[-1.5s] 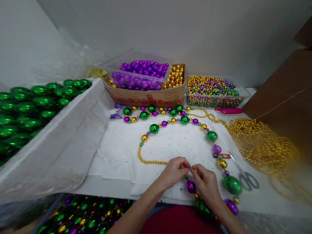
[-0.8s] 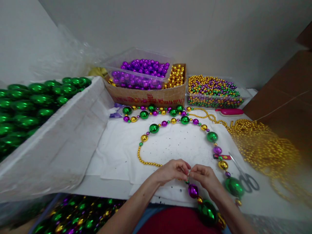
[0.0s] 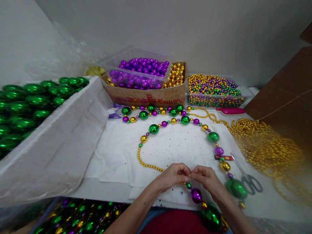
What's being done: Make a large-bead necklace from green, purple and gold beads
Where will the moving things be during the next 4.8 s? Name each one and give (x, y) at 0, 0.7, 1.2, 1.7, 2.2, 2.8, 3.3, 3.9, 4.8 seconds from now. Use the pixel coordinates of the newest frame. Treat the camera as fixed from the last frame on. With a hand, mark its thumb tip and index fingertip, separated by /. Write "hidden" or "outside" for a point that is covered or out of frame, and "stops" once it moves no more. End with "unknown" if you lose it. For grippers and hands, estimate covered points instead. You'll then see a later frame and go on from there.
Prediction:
large-bead necklace in green, purple and gold: (196, 195) (198, 198) (198, 197) (192, 194) (189, 190) (192, 188) (192, 187) (188, 185) (189, 180)
left hand: (190, 182)/(191, 178) (191, 185)/(188, 180) (192, 181)/(188, 178) (191, 174)/(187, 176) (189, 173)/(186, 176) (189, 168)/(185, 169) (187, 170)/(184, 172) (181, 164)/(184, 165) (179, 163)/(181, 165)
right hand: (190, 175)/(192, 179) (189, 175)/(192, 180) (189, 175)/(192, 179) (188, 176)/(191, 180) (189, 173)/(190, 179) (193, 178)/(189, 182) (186, 171)/(187, 172) (187, 166)/(187, 168) (185, 162)/(186, 165)

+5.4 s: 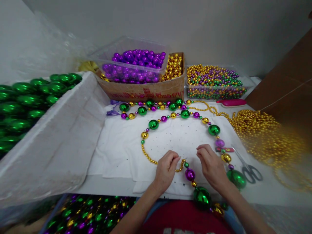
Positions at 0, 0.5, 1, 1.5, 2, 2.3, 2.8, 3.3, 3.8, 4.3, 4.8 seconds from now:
left hand: (179, 159)/(179, 163) (174, 164)/(173, 171) (181, 162)/(179, 170) (181, 161)/(179, 168) (181, 158)/(180, 164) (183, 157)/(181, 164) (187, 159)/(185, 162) (183, 156)/(183, 163) (185, 162)/(182, 162) (185, 164)/(182, 164) (182, 160)/(186, 162)
right hand: (200, 156)/(196, 158) (201, 159)/(201, 162) (194, 154)/(198, 159) (194, 154)/(198, 159) (189, 158)/(192, 163) (192, 158)/(195, 163) (185, 150)/(184, 154) (199, 156)/(196, 149) (188, 167)/(185, 170) (182, 163)/(181, 163) (185, 161)/(185, 163)

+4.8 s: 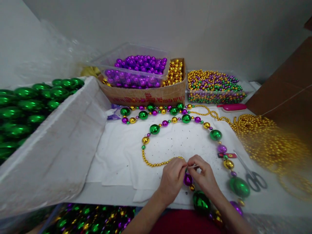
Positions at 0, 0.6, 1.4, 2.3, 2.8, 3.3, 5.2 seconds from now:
large-bead necklace in green, purple and gold: (188, 179) (188, 181) (189, 177) (194, 189) (193, 187) (189, 173) hidden
gray-handled scissors: (250, 174) (250, 174) (250, 174) (250, 174) (250, 174) (250, 174) (251, 165)
left hand: (185, 167)/(188, 169) (182, 161)/(183, 163) (176, 166)/(177, 173) (183, 167)/(181, 174) (183, 167)/(183, 173) (191, 160)/(191, 165) unknown
right hand: (188, 168)/(188, 170) (187, 167)/(187, 171) (202, 158)/(203, 165) (204, 163)/(209, 172) (195, 168)/(199, 178) (196, 159)/(192, 155) (250, 168)/(244, 162)

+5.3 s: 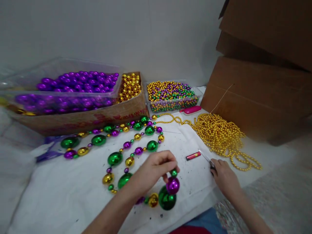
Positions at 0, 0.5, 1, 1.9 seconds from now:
large-bead necklace in green, purple and gold: (173, 185) (194, 184) (195, 190) (195, 199)
gray-handled scissors: (210, 162) (224, 169) (213, 201) (212, 203)
left hand: (175, 165)/(173, 169) (197, 164)/(192, 167) (198, 166)/(193, 169) (198, 173)/(193, 177)
right hand: (215, 168)/(210, 162) (225, 175)/(222, 164) (222, 219)/(209, 201) (219, 217)/(206, 202)

